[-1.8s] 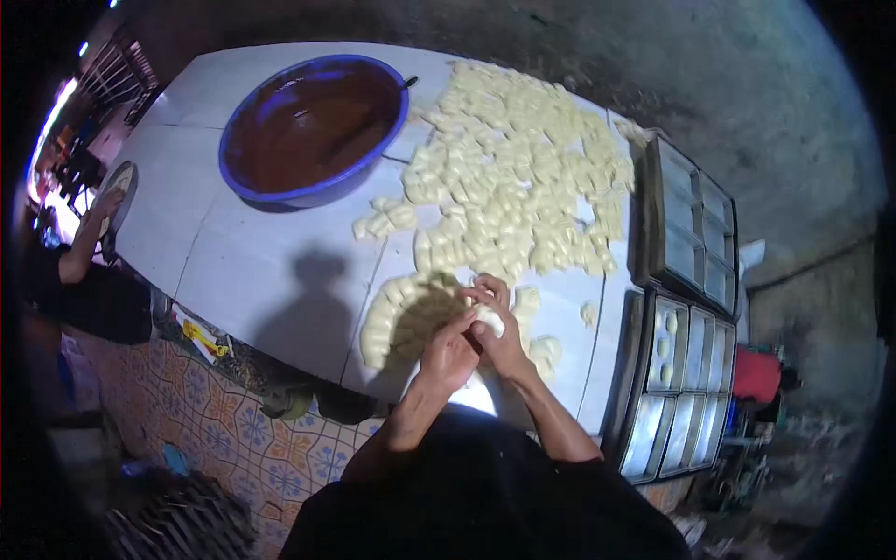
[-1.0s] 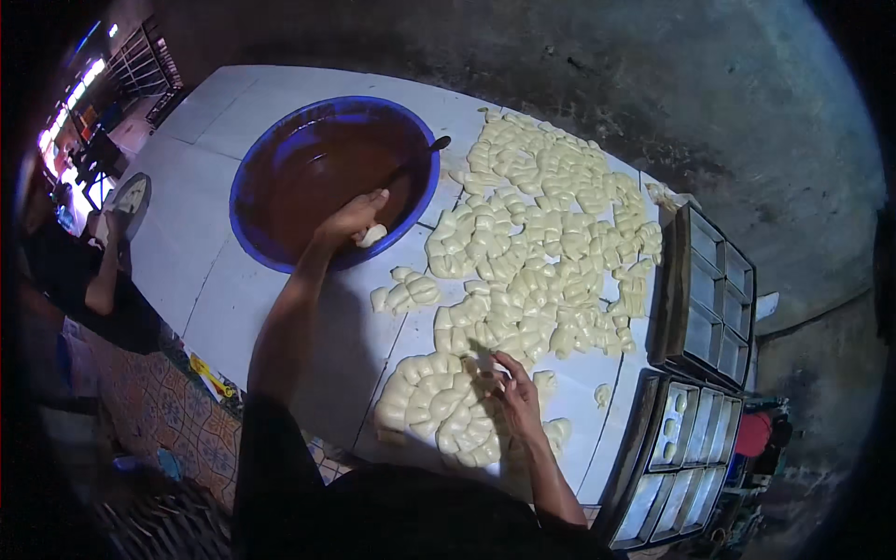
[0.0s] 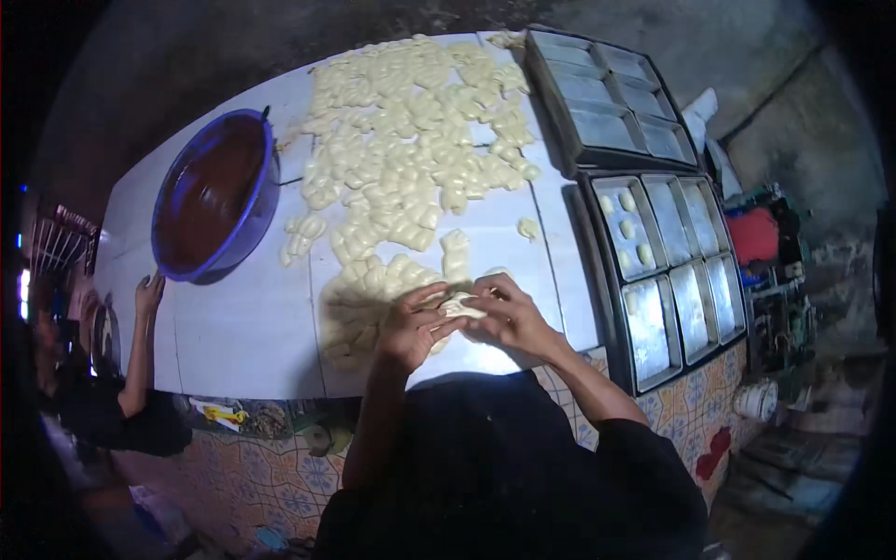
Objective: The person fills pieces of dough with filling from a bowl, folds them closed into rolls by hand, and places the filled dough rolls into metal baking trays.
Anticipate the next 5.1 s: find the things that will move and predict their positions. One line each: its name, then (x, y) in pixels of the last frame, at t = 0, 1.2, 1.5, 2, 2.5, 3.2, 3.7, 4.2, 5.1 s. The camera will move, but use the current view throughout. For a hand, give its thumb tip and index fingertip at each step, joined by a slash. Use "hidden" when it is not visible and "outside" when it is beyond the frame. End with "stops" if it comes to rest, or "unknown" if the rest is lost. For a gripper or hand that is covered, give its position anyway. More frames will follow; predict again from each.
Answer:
pale dough piece: (459, 305) (598, 324) (645, 297) stops
pale dough piece: hidden hidden hidden (497, 290) (547, 268) (392, 273) (374, 254) (360, 239) (551, 322)
left hand: (443, 311)/(441, 279) (576, 317)/(599, 296) (493, 274)/(501, 265) (505, 311)/(485, 279) (460, 259)/(493, 245) (398, 278)/(403, 274) (240, 156)/(254, 172) (281, 213)/(338, 212) (539, 316)/(534, 304)
right hand: (475, 319)/(470, 308) (601, 333)/(597, 307) (652, 310)/(656, 293) (498, 278)/(499, 272) (546, 289)/(579, 229) (380, 266)/(379, 245) (397, 236)/(414, 190) (385, 238)/(376, 237) (554, 318)/(552, 305)

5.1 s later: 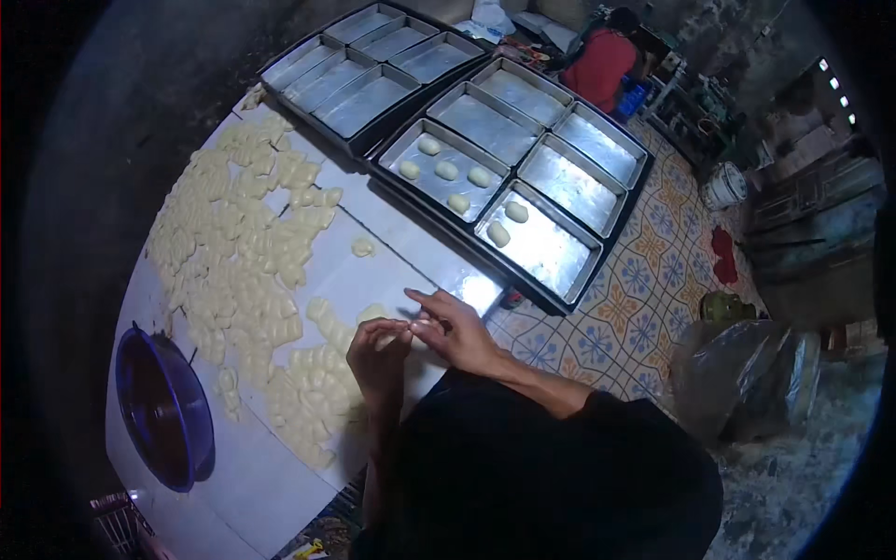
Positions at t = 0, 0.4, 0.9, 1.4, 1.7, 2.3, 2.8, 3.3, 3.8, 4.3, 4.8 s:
pale dough piece: (420, 323) (465, 299) (519, 248) stops
small pale dough piece: (363, 246) (363, 246) (363, 246) (341, 304) (329, 342) (271, 374) (203, 406) (279, 365) (353, 352) (464, 290) (549, 241)
left hand: (407, 327)/(396, 319) (468, 309)/(462, 308) (403, 300)/(399, 286) (380, 346)/(380, 339) (335, 367)/(315, 355) (234, 438)/(243, 382) (174, 388)/(186, 392) (253, 392)/(263, 367) (341, 349)/(348, 342) (427, 302)/(429, 307) (533, 275)/(528, 249)
right hand: (417, 321)/(410, 309) (467, 296)/(460, 287) (541, 252)/(532, 231) (372, 252)/(360, 246) (326, 343)/(315, 329) (274, 411)/(258, 371) (268, 369)/(262, 337) (292, 369)/(284, 362) (358, 351)/(349, 345) (445, 302)/(433, 292) (555, 252)/(545, 235)

